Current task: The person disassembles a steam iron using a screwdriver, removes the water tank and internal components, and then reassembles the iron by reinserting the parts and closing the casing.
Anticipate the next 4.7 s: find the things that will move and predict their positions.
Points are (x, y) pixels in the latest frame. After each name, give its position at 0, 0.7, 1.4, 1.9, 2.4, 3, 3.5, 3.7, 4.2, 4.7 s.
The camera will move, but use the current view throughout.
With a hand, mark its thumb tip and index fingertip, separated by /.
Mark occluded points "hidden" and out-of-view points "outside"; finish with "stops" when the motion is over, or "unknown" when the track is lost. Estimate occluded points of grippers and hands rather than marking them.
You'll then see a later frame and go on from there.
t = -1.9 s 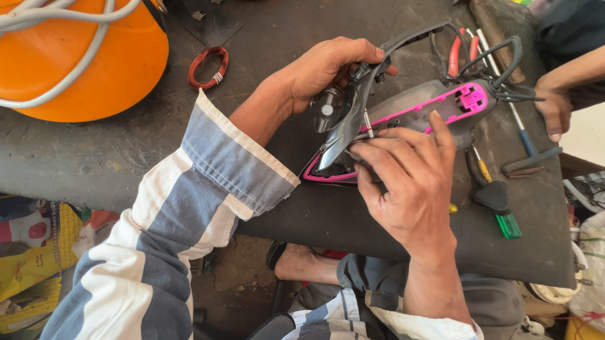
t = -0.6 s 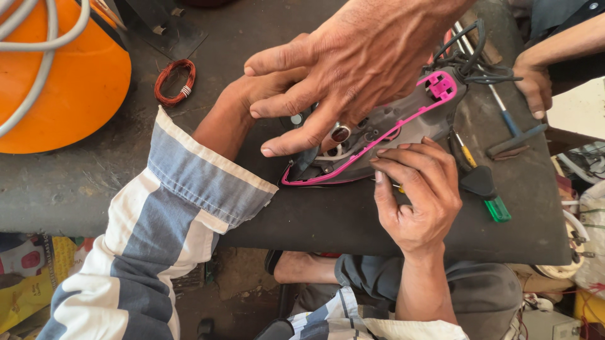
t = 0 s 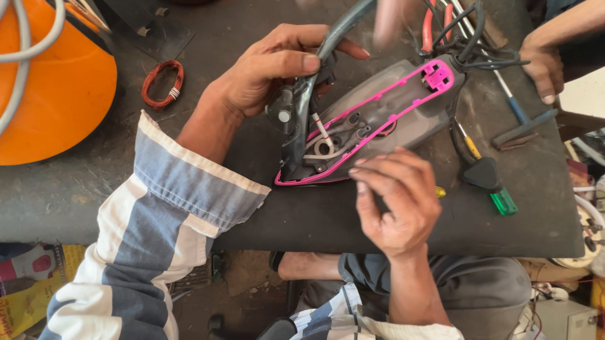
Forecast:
black iron handle cover: (312, 68) (335, 58) (333, 53) (350, 30) (357, 24) (361, 23) (406, 29) (412, 22) (408, 34) (420, 40)
left hand: (311, 66)/(350, 49) (320, 80)/(361, 60) (316, 88)/(353, 56) (323, 79)/(359, 37) (318, 87)/(355, 40) (327, 80)/(356, 40) (343, 93)/(381, 36) (344, 107)/(384, 37) (348, 109)/(389, 39) (342, 121)/(397, 24)
right hand: (359, 176)/(355, 170) (333, 203)/(329, 196) (378, 234)/(369, 177) (306, 224)/(308, 200) outside/(581, 100) (417, 11)/outside (474, 6)/outside outside (481, 8)/outside (489, 28)/outside

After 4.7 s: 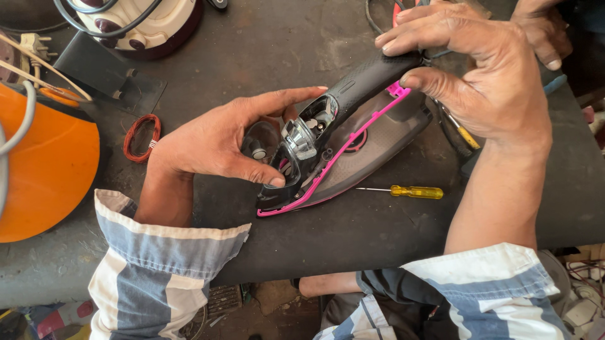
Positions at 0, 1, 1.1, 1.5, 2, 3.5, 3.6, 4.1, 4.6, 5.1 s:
black iron handle cover: (338, 106) (347, 117) (347, 117) (348, 117) (347, 114) (350, 87) (345, 90) (324, 118) (317, 121) (319, 118)
grey and pink steam iron body: (350, 142) (350, 142) (350, 142) (350, 142) (350, 142) (333, 90) (331, 92) (326, 119) (325, 126) (331, 130)
left hand: (283, 191)/(320, 88) (277, 210)/(312, 113) (277, 209)/(309, 116) (278, 206)/(310, 120) (275, 204)/(305, 114) (258, 204)/(291, 124) (256, 205)/(288, 114) (253, 207)/(283, 116) (251, 206)/(278, 119) (242, 200)/(273, 118)
right hand: (398, 89)/(394, 52) (406, 107)/(409, 67) (404, 109)/(408, 66) (407, 111)/(411, 70) (402, 107)/(404, 71) (230, 156)/(260, 209) (236, 148)/(248, 199) (282, 159)/(258, 187) (314, 164)/(306, 115) (345, 112)/(351, 69)

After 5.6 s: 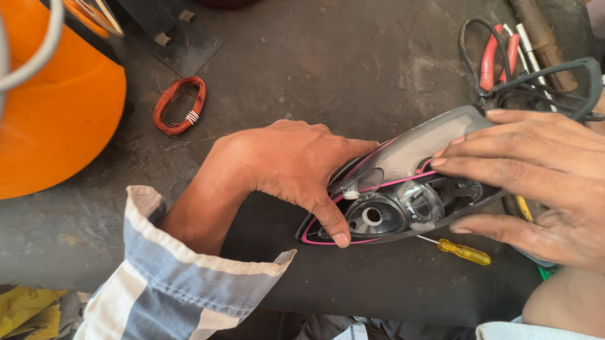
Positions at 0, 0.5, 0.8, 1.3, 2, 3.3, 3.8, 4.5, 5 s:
black iron handle cover: (458, 194) (440, 195) (440, 196) (433, 193) (426, 193) (435, 205) (445, 188) (478, 153) (538, 162)
grey and pink steam iron body: (416, 170) (405, 158) (403, 159) (396, 162) (389, 164) (404, 189) (421, 215) (468, 193) (540, 201)
left hand: (337, 251)/(382, 153) (326, 238)/(365, 156) (324, 238)/(359, 162) (317, 240)/(326, 162) (316, 242)/(319, 162) (324, 263)/(336, 159) (332, 227)/(342, 112) (383, 194)/(428, 61) (468, 217)/(538, 126)
right hand: (464, 227)/(449, 161) (469, 221)/(436, 172) (469, 224)/(437, 171) (455, 224)/(428, 167) (436, 225)/(409, 165) (440, 218)/(397, 155) (453, 210)/(429, 127) (499, 172)/(506, 130) outside

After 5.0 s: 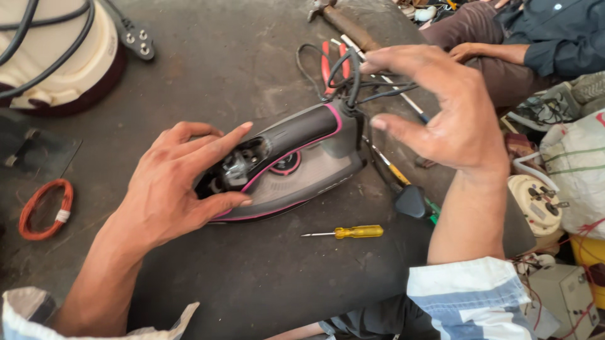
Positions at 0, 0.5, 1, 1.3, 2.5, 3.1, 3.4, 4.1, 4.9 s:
black iron handle cover: (269, 144) (268, 149) (255, 155) (263, 179) (256, 200) (261, 218) (256, 218) (260, 209) (203, 221)
grey and pink steam iron body: (284, 172) (282, 180) (260, 187) (260, 195) (243, 208) (274, 233) (269, 232) (276, 219) (225, 245)
black power plug: (410, 202) (410, 202) (410, 202) (410, 202) (410, 202) (406, 216) (408, 219) (413, 227) (413, 227)
green-handled screwdriver: (433, 212) (433, 212) (433, 212) (433, 212) (433, 212) (433, 212) (384, 206) (432, 183) (432, 183)
left hand: (246, 205)/(246, 121) (229, 213)/(221, 103) (122, 175)/(203, 121) (204, 236)/(222, 141) (212, 248)/(236, 162) (215, 274)/(246, 183) (207, 277)/(239, 190) (209, 265)/(237, 171) (135, 258)/(182, 169)
right hand: (370, 128)/(368, 58) (319, 157)/(305, 113) (303, 155)/(285, 117) (308, 162)/(283, 132) (301, 166)/(261, 139) (405, 202)/(407, 182) (380, 237)/(389, 190) outside/(285, 256) (238, 311)/(259, 249)

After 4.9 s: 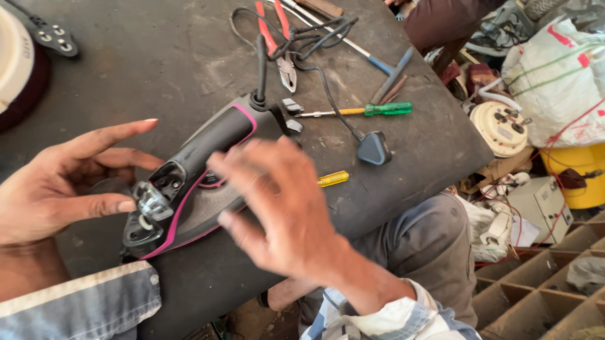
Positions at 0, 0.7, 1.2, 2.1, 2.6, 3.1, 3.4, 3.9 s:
black iron handle cover: (181, 170) (192, 156) (209, 144) (200, 136) (198, 142) (196, 146) (190, 136) (200, 139)
grey and pink steam iron body: (206, 187) (211, 174) (217, 164) (194, 149) (189, 157) (191, 162) (189, 150) (208, 139)
left hand: (129, 207)/(149, 128) (164, 217)/(164, 113) (204, 204)/(172, 89) (198, 196)/(160, 97) (208, 197)/(153, 109) (207, 199)/(159, 108) (199, 192)/(160, 94) (198, 191)/(209, 131)
right hand: (224, 221)/(224, 162) (201, 164)/(197, 126) (289, 122)/(275, 94) (209, 232)/(213, 138) (205, 253)/(216, 135) (229, 251)/(244, 157) (308, 198)/(308, 163) (318, 191)/(314, 166)

